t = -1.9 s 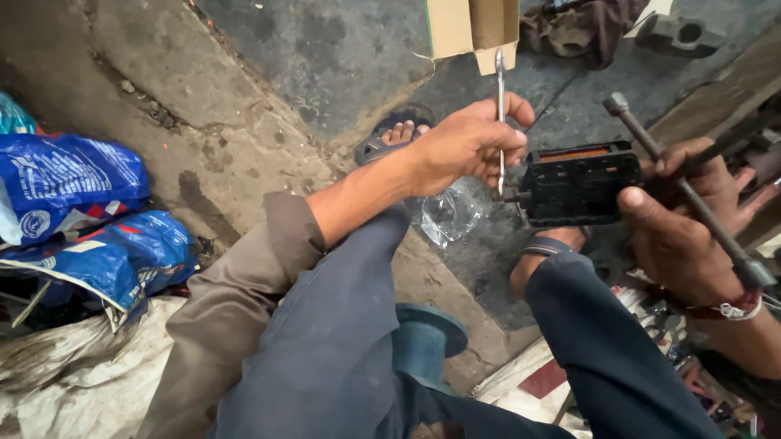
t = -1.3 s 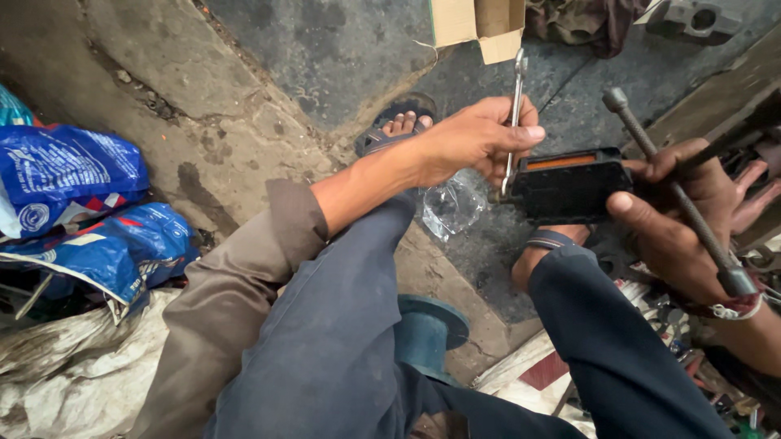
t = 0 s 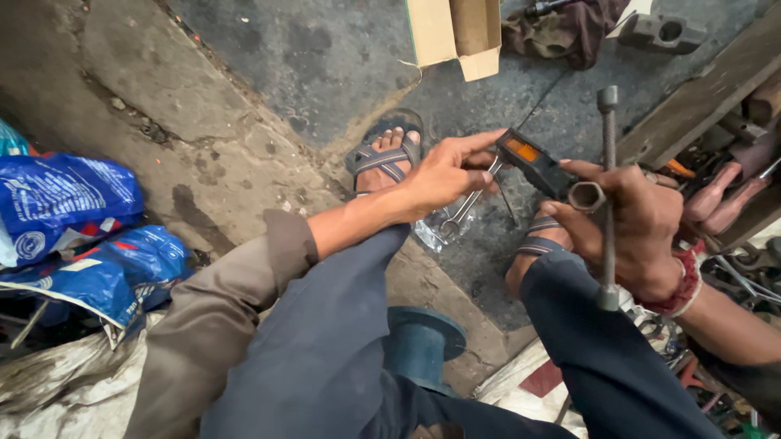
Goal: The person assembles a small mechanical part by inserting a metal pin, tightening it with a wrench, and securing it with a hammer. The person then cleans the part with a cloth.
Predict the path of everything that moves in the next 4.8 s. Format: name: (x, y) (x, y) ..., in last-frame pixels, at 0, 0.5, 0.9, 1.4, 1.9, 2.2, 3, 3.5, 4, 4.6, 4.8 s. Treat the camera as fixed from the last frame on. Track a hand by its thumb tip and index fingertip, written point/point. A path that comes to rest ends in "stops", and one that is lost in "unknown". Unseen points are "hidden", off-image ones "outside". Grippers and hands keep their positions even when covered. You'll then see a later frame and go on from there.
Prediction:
black bicycle pedal with orange reflectors: (537, 163) (509, 164) (489, 165) (452, 137) (474, 158) (477, 163) (480, 168) (483, 156) (484, 129) (481, 141) (481, 143)
silver open-ended wrench: (472, 198) (465, 199) (448, 204) (417, 183) hidden hidden hidden hidden hidden hidden hidden
cross-shaped socket wrench: (608, 198) (577, 192) (559, 194) (677, 203) (568, 252) (561, 254) (554, 279) (559, 278) (572, 262) (588, 257) (564, 259)
left hand: (487, 179)/(511, 132) (470, 115)/(516, 150) (483, 122)/(486, 160) (424, 95)/(432, 127) (459, 106)/(468, 138) (467, 108)/(472, 139) (475, 113)/(476, 148) (460, 101)/(484, 122) (453, 71)/(484, 90) (451, 80)/(475, 113) (456, 87)/(474, 121)
right hand: (548, 203)/(594, 189) (518, 200)/(551, 180) (515, 213)/(549, 187) (664, 203)/(632, 221) (532, 274)/(539, 249) (527, 275)/(539, 251) (529, 286)/(503, 261) (507, 285)/(522, 261) (547, 245)/(537, 236) (545, 264)/(548, 244) (529, 274)/(516, 245)

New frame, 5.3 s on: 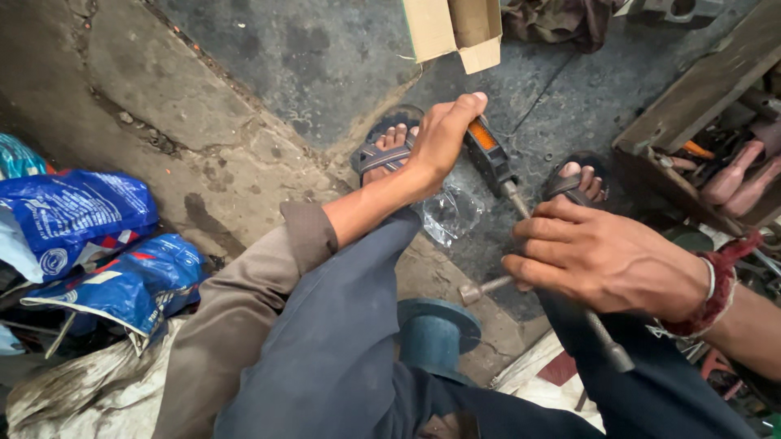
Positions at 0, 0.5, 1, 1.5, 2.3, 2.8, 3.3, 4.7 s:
black bicycle pedal with orange reflectors: (488, 152) (487, 157) (489, 157) (487, 164) (474, 174) (485, 156) (474, 140) (515, 121)
cross-shaped socket wrench: (560, 266) (565, 269) (566, 269) (556, 302) (518, 315) (529, 292) (593, 284) (597, 88)
left hand: (475, 95)/(472, 129) (476, 99)/(472, 133) (476, 99)/(476, 131) (478, 103)/(493, 133) (461, 107)/(487, 137) (462, 91)/(497, 115) (442, 79)/(462, 115) (451, 102)/(457, 101)
right hand: (542, 281)/(513, 254) (524, 280)/(527, 265) (517, 280)/(522, 260) (505, 312)/(491, 280) (473, 324)/(451, 310) (474, 300)/(474, 271) (544, 272)/(536, 254) (521, 143)/(530, 120)

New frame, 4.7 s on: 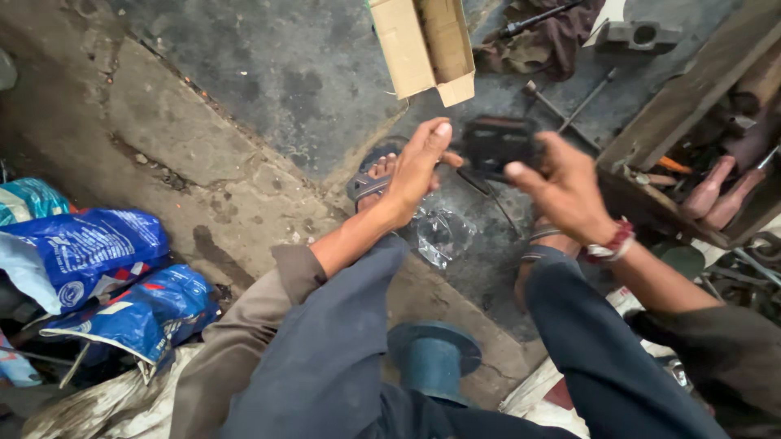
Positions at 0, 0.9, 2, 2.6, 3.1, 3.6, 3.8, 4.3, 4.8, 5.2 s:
black bicycle pedal with orange reflectors: (500, 146) (514, 160) (514, 171) (515, 182) (512, 176) (511, 176) (514, 171) (515, 174) stops
left hand: (438, 131)/(446, 129) (459, 140)/(446, 172) (458, 145)/(442, 177) (460, 151)/(445, 180) (454, 145)/(440, 178) (453, 150)/(439, 182) (457, 145)/(446, 178) stops
right hand: (507, 168)/(515, 145) (536, 180)/(543, 149) (534, 208)/(560, 147) (580, 162)/(585, 139) (524, 225)/(564, 158) (556, 189)/(549, 174) (557, 194)/(547, 198) (540, 213)/(586, 160) (550, 194)/(562, 179) (587, 171)/(587, 160)

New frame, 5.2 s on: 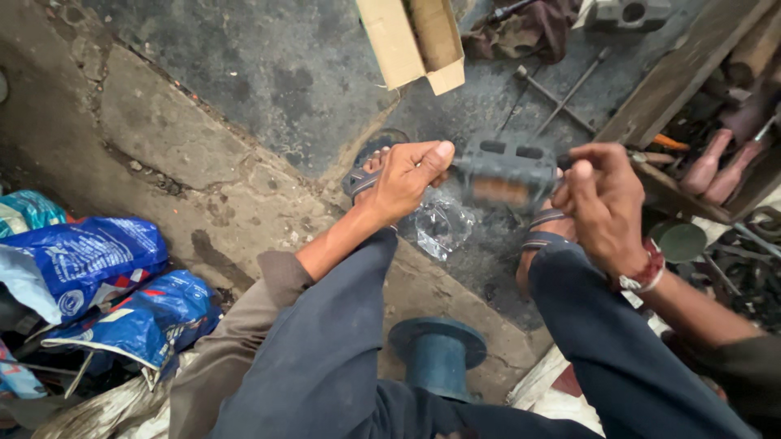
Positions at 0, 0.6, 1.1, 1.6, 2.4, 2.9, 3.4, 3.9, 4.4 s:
right hand: (580, 162)/(579, 151) (530, 203)/(563, 154) (558, 184)/(552, 177) (600, 161)/(593, 139) (534, 201)/(561, 163) (573, 161)/(587, 141) (529, 212)/(566, 148) (570, 170)/(587, 133) (520, 222)/(556, 161)

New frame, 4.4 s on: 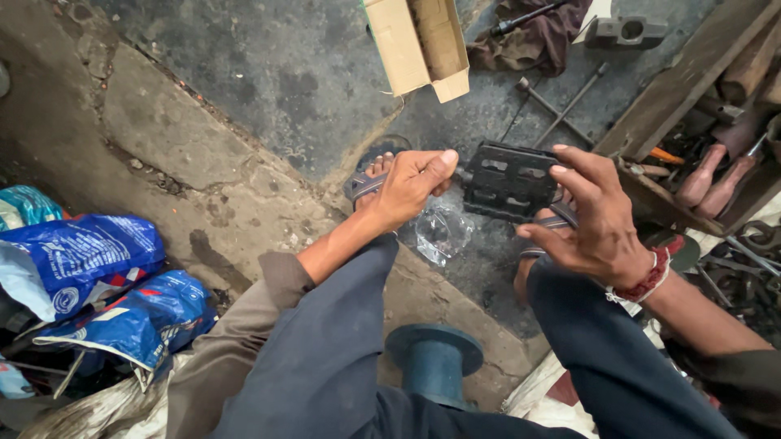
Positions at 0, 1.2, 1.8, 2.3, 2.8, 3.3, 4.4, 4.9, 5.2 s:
black bicycle pedal with orange reflectors: (510, 183) (509, 182) (510, 182) (505, 167) (504, 181) (507, 178) (519, 178) (554, 154) (557, 160)
left hand: (451, 154)/(438, 186) (450, 153)/(438, 184) (450, 151)/(440, 185) (444, 147)/(433, 183) (445, 156)/(435, 188) (444, 157)/(438, 186) (462, 155)/(451, 185) (399, 106)/(387, 85) (372, 37)/(350, 2)
right hand: (520, 227)/(557, 168) (536, 202)/(565, 193) (581, 174)/(590, 126) (604, 148)/(610, 117) (530, 225)/(544, 181) (536, 224)/(590, 144) (539, 215)/(561, 154) (583, 171)/(576, 162) (583, 167)/(583, 162)

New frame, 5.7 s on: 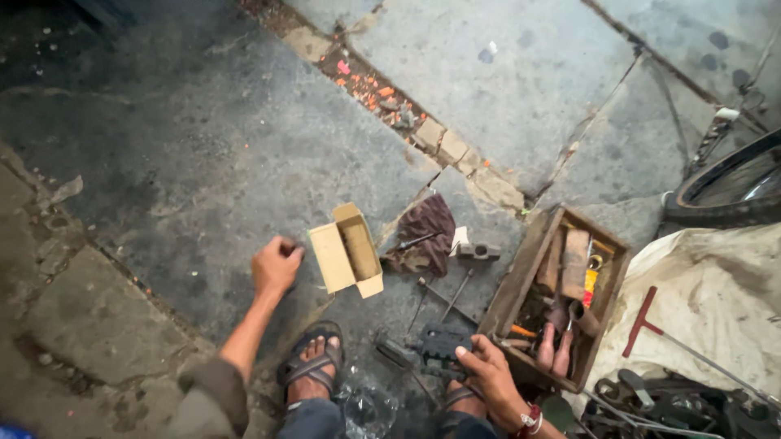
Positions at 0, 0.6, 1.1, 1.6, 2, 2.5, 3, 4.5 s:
black bicycle pedal with orange reflectors: (445, 349) (435, 351) (430, 363) (431, 356) (418, 350) (423, 349) (419, 358) (423, 365)
small round black cap: (288, 248) (340, 301) (365, 325) (373, 319) (381, 314) (389, 319) (402, 332) (424, 348)
left hand: (299, 249)/(291, 249) (330, 316)/(337, 310) (363, 331)/(368, 321) (373, 340)/(381, 324) (384, 336)/(389, 308) (389, 345)/(395, 321) (408, 369)/(403, 342) (417, 368)/(428, 338)
right hand: (460, 351)/(462, 347) (445, 355)/(449, 347) (441, 373)/(450, 360) (437, 378)/(443, 349) (433, 372)/(433, 341) (439, 367)/(453, 321) (435, 374)/(448, 324) (440, 384)/(457, 328)

